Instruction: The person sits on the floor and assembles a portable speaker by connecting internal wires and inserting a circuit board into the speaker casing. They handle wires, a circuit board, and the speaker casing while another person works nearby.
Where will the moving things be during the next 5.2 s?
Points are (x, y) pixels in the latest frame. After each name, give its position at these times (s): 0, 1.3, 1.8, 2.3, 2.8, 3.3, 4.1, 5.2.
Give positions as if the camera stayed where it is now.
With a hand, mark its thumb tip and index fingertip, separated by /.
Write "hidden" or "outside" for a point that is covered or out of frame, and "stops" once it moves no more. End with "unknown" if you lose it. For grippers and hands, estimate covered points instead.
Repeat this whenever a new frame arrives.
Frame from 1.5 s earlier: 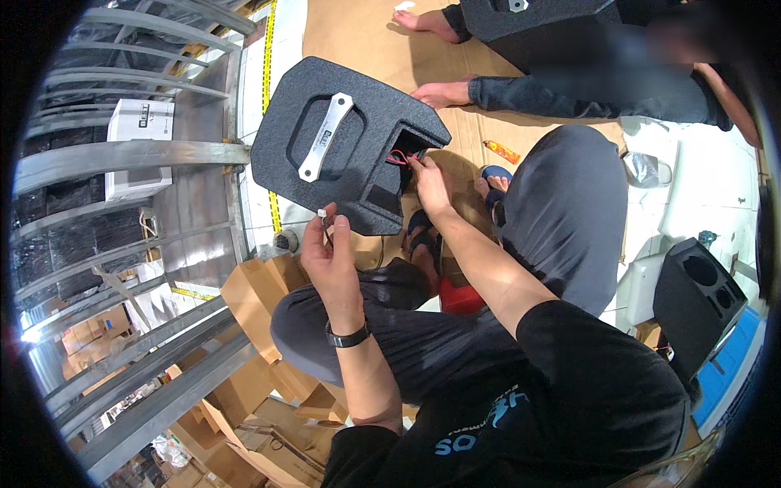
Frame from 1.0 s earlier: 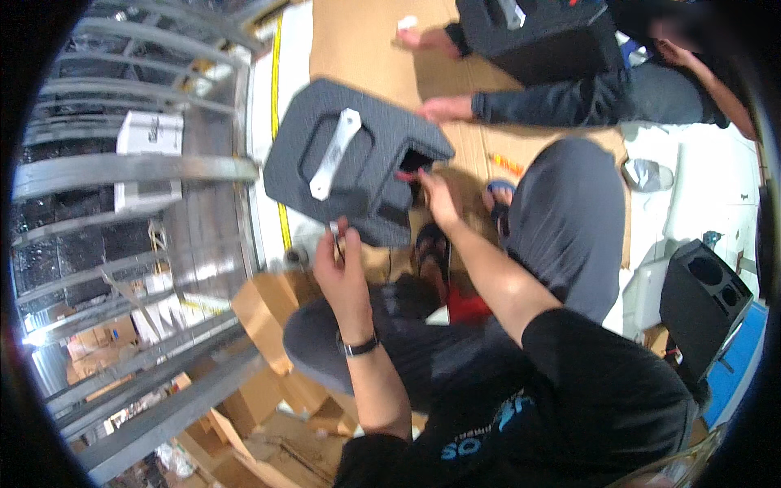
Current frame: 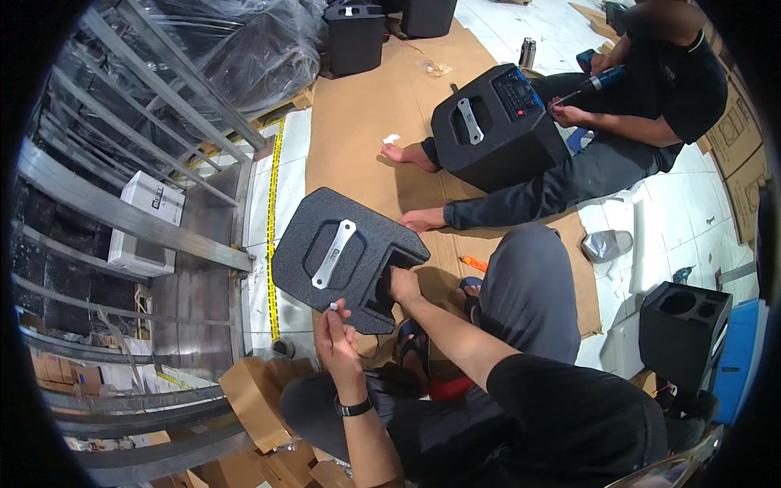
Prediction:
black speaker casing with silver handle: (347, 259) (347, 259) (347, 259) (349, 263) (332, 254) (323, 250) stops
black wire with white connector: (333, 317) (401, 248) (435, 258) (387, 280) (368, 274) (353, 266) (363, 263) (365, 261)
left hand: (335, 313)/(341, 306) (386, 333)/(390, 321) (380, 345)/(382, 334) (342, 258)/(320, 233) (310, 241)/(298, 224) (301, 238)/(292, 223) (310, 237)/(299, 224) (309, 233)/(297, 222)
right hand: (390, 282)/(389, 273) (390, 160)/(380, 172) (402, 92)/(394, 105) (385, 280)/(386, 285) (365, 272)/(366, 272) (353, 264)/(354, 265) (361, 264)/(361, 264) (361, 259)/(364, 263)

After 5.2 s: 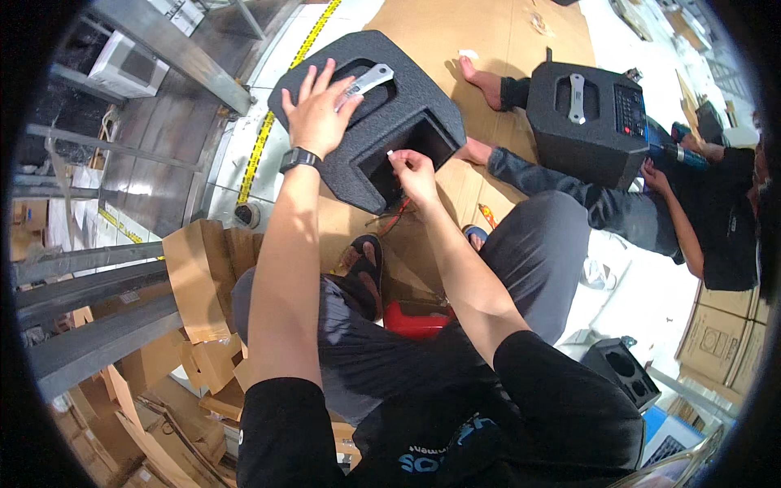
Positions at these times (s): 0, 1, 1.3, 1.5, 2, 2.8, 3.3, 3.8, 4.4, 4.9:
black wire with white connector: (394, 159) (390, 158) (391, 158) (391, 156) (390, 157) (378, 160) (376, 162) (377, 160) hidden hidden
red and black wire bundle: (397, 212) (397, 212) (397, 212) (397, 212) (397, 212) (397, 212) (397, 212) (397, 212) (402, 171) (401, 173)
left hand: (358, 100)/(349, 80) (355, 101)/(346, 81) (355, 101)/(346, 81) (355, 101)/(346, 82) (355, 100)/(345, 81) (343, 103)/(335, 87) (343, 103)/(333, 88) (342, 102)/(333, 87) (347, 101)/(337, 85) (353, 101)/(343, 85)
right hand: (392, 155)/(391, 161) (388, 156)/(390, 162) (395, 160)/(395, 165) (394, 159)/(394, 163) (393, 159)/(394, 160) (380, 159)/(383, 163) (378, 159)/(379, 166) (380, 159)/(377, 163) (392, 175)/(388, 175) (394, 176)/(387, 183)

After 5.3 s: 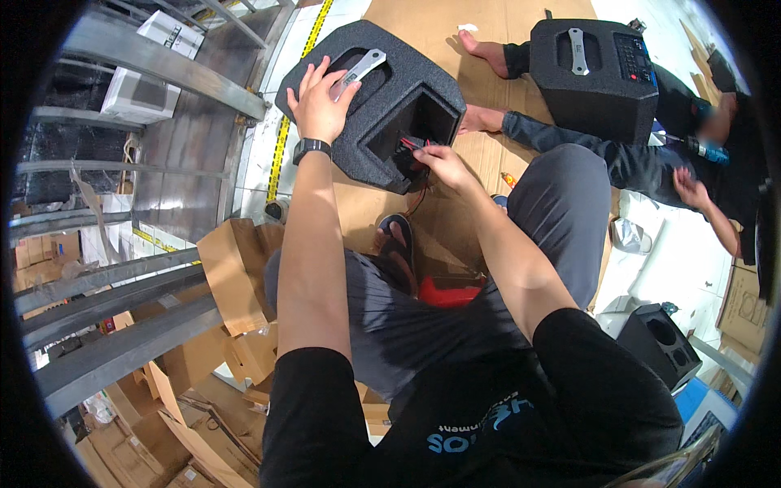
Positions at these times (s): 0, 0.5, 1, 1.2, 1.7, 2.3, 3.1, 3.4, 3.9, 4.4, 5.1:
black speaker casing with silver handle: (371, 106) (373, 106) (371, 106) (368, 106) (368, 106) (369, 105) (370, 105) (372, 106) (375, 106) (379, 106) (396, 120)
red and black wire bundle: (415, 146) (417, 153) (417, 152) (426, 146) (424, 148) (430, 150) (410, 143) (410, 144) (415, 148) (426, 165) (426, 165)
right hand: (411, 150)/(410, 160) (424, 156)/(419, 159) (414, 162)/(414, 172) (401, 141)/(403, 152) (411, 141)/(409, 152) (451, 179)/(452, 187) (416, 150)/(420, 145) (403, 142)/(408, 143) (409, 145)/(409, 147) (496, 400)/(451, 376) outside

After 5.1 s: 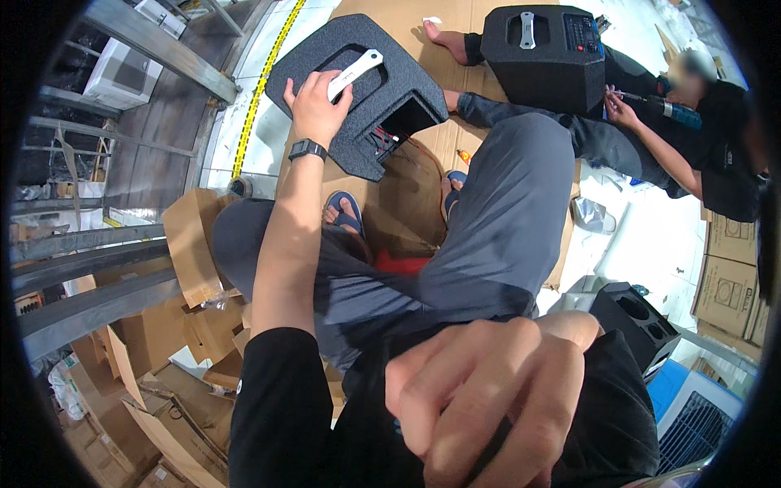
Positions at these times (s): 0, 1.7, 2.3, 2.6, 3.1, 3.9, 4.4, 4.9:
black speaker casing with silver handle: (355, 95) (360, 82) (355, 70) (349, 94) stops
large open cardboard box: hidden (407, 477) (405, 472) (405, 447) (406, 454) (395, 473) (382, 473) (388, 487)
right hand: outside (317, 80)/(297, 56) (344, 76)/(319, 55) (322, 160)/(294, 139) (452, 455)/(414, 470) (456, 451)/(436, 455) (444, 446)/(432, 452) (449, 464)/(430, 467)

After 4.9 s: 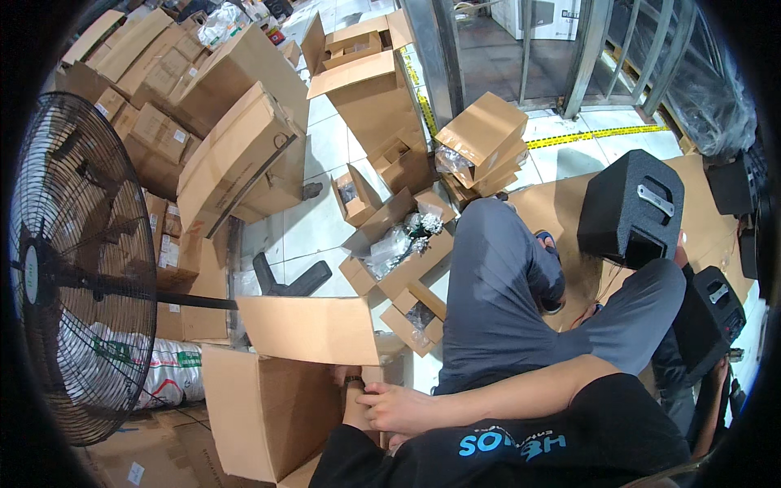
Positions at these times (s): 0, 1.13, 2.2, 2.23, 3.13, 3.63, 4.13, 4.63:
black speaker casing with silver handle: (631, 210) (631, 210) (631, 210) (631, 210) (631, 210) (639, 210) (665, 205) (665, 205)
large open cardboard box: (299, 390) (303, 386) (310, 397) (308, 398) (294, 332) stops
small brown cardboard box: hidden hidden hidden hidden (577, 137) (556, 189) (551, 211) (553, 208)
left hand: (363, 357)/(340, 350) (371, 373)/(352, 365) (371, 379)/(357, 371) (370, 379)/(356, 370) (485, 76)/(430, 15) (574, 196)/(565, 174) (572, 226)/(573, 228) (559, 217)/(550, 205)
right hand: (397, 442)/(383, 424) (384, 444)/(371, 426) (382, 452)/(368, 428) (381, 452)/(367, 428) (590, 223)/(588, 206) (663, 223)/(665, 218) (604, 234)/(602, 213) (565, 244)/(570, 225)

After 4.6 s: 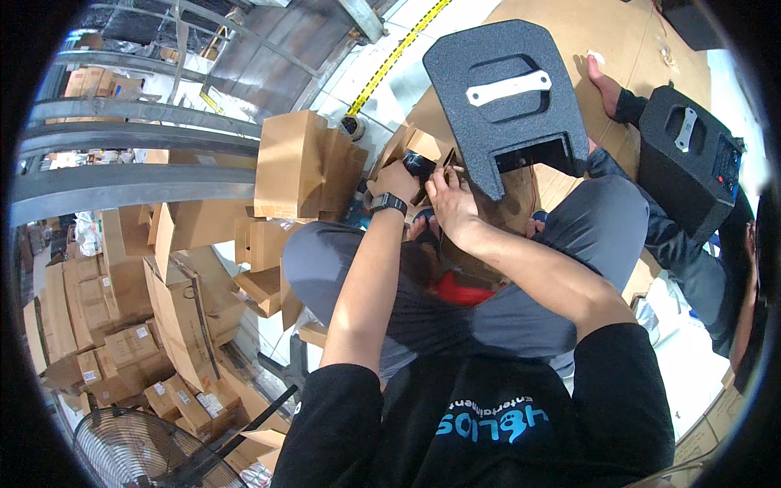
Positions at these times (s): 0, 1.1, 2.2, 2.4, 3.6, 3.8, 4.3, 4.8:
circuit board in clear plastic bag: (417, 165) (411, 173) (373, 133) (316, 124) (406, 167) (418, 141) (471, 97) (460, 117)
left hand: (418, 176)/(402, 169) (406, 174)/(401, 173) (319, 120)/(314, 117) (245, 114)/(240, 108) (125, 178)/(108, 174) (170, 192)/(178, 159) (402, 145)/(427, 106) (422, 148)/(413, 75)
right hand: (440, 203)/(434, 177) (427, 192)/(430, 153) (414, 193)/(430, 141) (399, 191)/(426, 136) (536, 135)/(478, 128) (546, 133)/(485, 122) (598, 132)/(533, 97) (602, 134)/(531, 111)

